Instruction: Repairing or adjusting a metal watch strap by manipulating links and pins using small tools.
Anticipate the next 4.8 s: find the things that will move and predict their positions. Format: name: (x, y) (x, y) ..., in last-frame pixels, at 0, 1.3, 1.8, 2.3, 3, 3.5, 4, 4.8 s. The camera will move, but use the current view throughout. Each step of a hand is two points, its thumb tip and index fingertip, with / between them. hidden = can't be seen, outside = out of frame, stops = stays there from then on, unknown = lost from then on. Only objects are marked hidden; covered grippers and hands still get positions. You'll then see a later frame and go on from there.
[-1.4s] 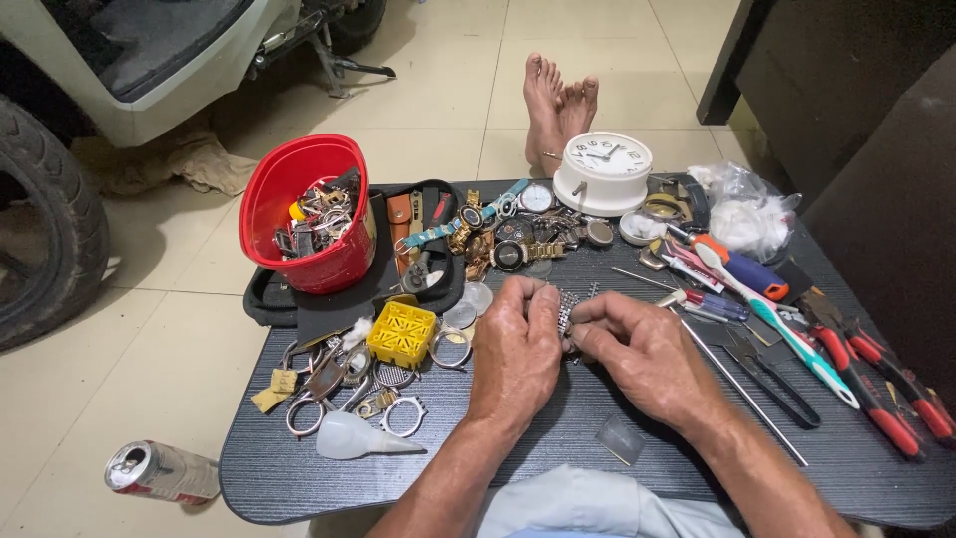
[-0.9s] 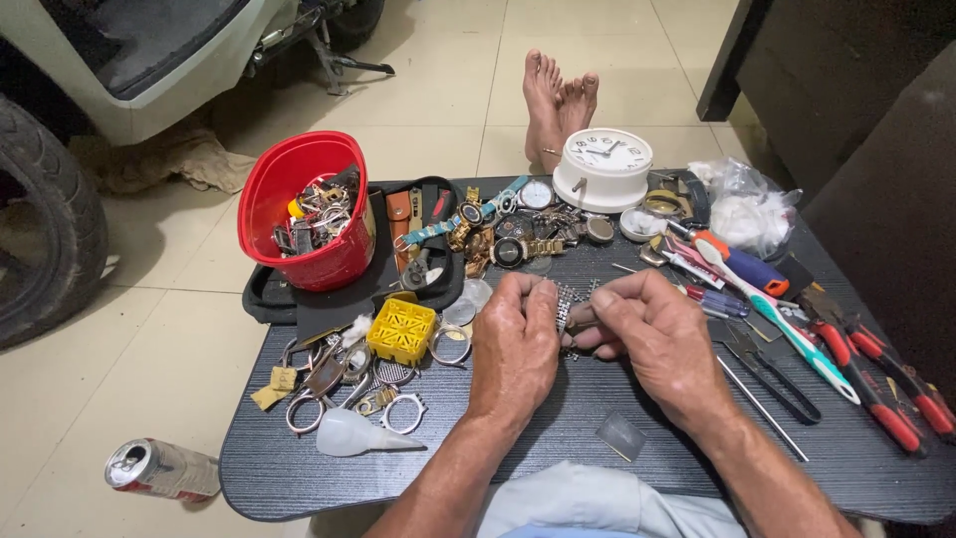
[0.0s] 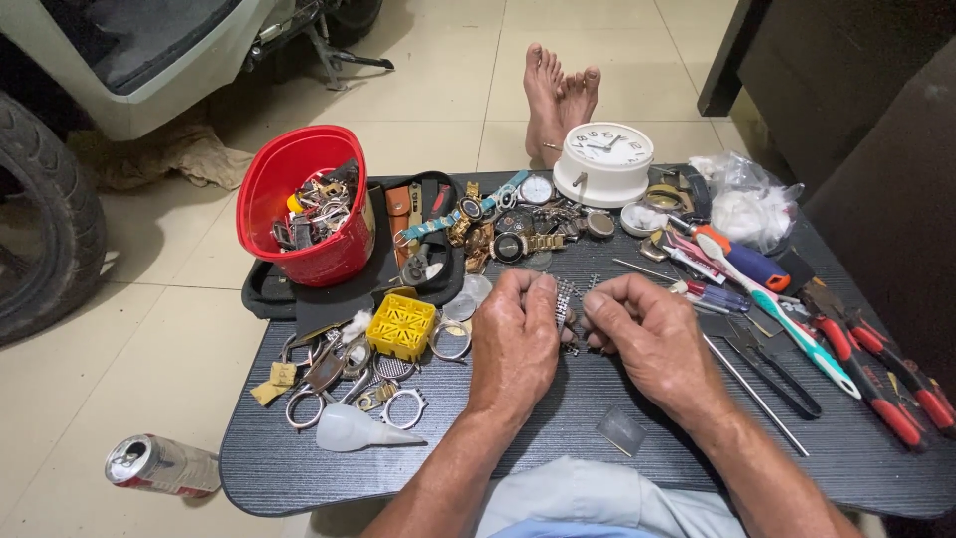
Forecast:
silver metal link watch strap: (563, 303) (570, 305) (570, 303) (578, 304) (577, 306) (578, 317) (581, 320) (568, 306)
left hand: (541, 282)/(553, 293) (542, 283)/(557, 292) (545, 282)/(559, 292) (559, 287)/(569, 295) (561, 289)/(571, 299) (566, 297)/(574, 306) (564, 302)/(572, 307) (544, 289)/(559, 296)
right hand: (586, 301)/(583, 309) (583, 304)/(581, 312) (601, 278)/(597, 279) (598, 283)/(602, 278) (593, 294)/(598, 283) (593, 306)/(596, 292) (594, 303)/(596, 292) (594, 308)/(594, 304)

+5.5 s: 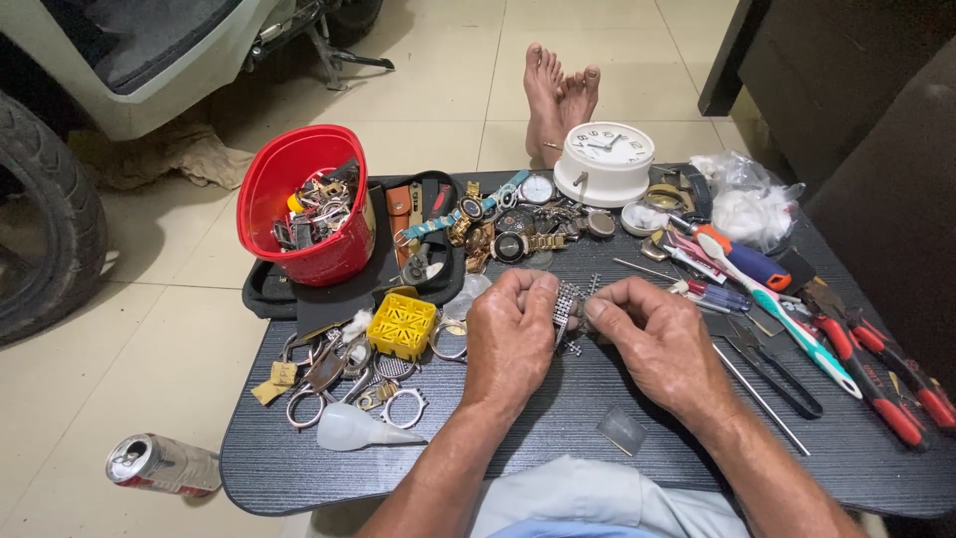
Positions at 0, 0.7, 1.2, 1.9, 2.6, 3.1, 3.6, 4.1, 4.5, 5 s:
left hand: (538, 285)/(548, 292) (548, 286)/(558, 295) (548, 291)/(560, 299) (551, 288)/(563, 302) (557, 288)/(567, 301) (565, 295)/(575, 305) (553, 289)/(565, 301) stops
right hand: (593, 310)/(591, 311) (588, 314)/(586, 312) (588, 323)/(589, 313) (592, 317)/(592, 315) (583, 297)/(592, 286) (588, 305)/(595, 294) (593, 319)/(598, 311) stops

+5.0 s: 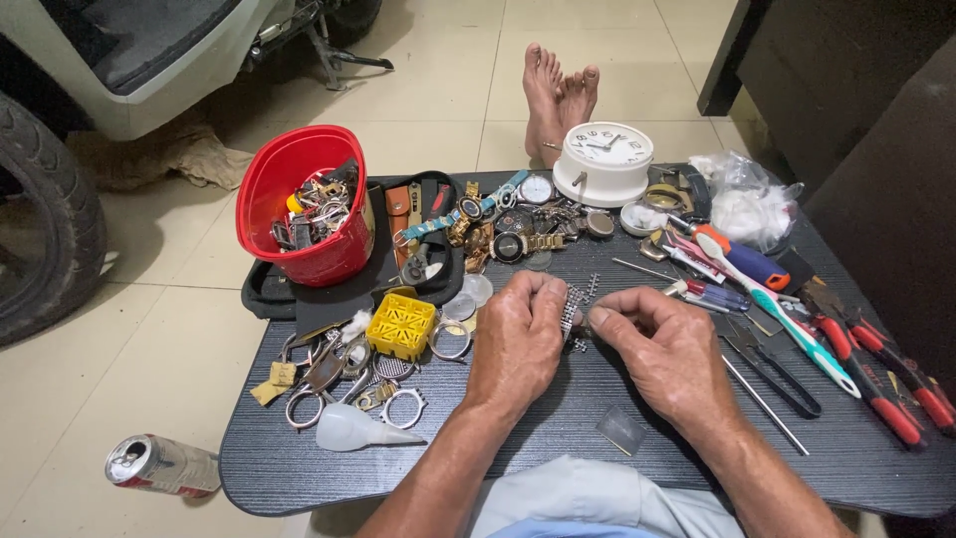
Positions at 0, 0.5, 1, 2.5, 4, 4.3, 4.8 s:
right hand: (593, 320)/(596, 314) (591, 321)/(591, 317) (595, 329)/(595, 327) (615, 301)/(618, 289) (596, 314)/(592, 318) stops

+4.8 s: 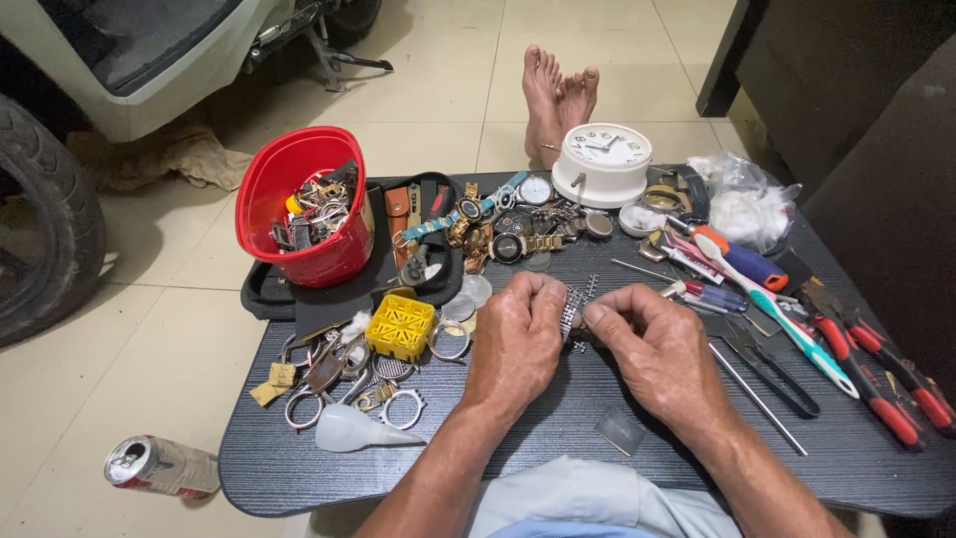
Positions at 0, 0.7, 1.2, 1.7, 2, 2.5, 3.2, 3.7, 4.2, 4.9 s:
silver metal link watch strap: (569, 312) (572, 313) (574, 313) (570, 315) (577, 314) (584, 307) (509, 267) (533, 299) (584, 327) (583, 325)
small hammer with thin steel handle: (736, 377) (736, 377) (736, 377) (736, 377) (736, 377) (736, 377) (736, 377) (727, 372) (732, 370) (698, 367)
left hand: (550, 291)/(565, 304) (549, 291)/(567, 305) (560, 294)/(569, 311) (555, 292)/(569, 309) (559, 293)/(578, 311) (574, 316)/(593, 281) (498, 267)/(515, 260) (550, 289)/(554, 287) (594, 331)/(587, 326) (594, 330)/(586, 330)
right hand: (592, 314)/(592, 317) (585, 322)/(585, 318) (591, 322)/(594, 316) (593, 318)/(588, 308) (590, 317)/(589, 305) (605, 304)/(597, 285) (554, 323)/(553, 313) (651, 320)/(669, 308) (676, 325)/(689, 337) (652, 321)/(658, 315)

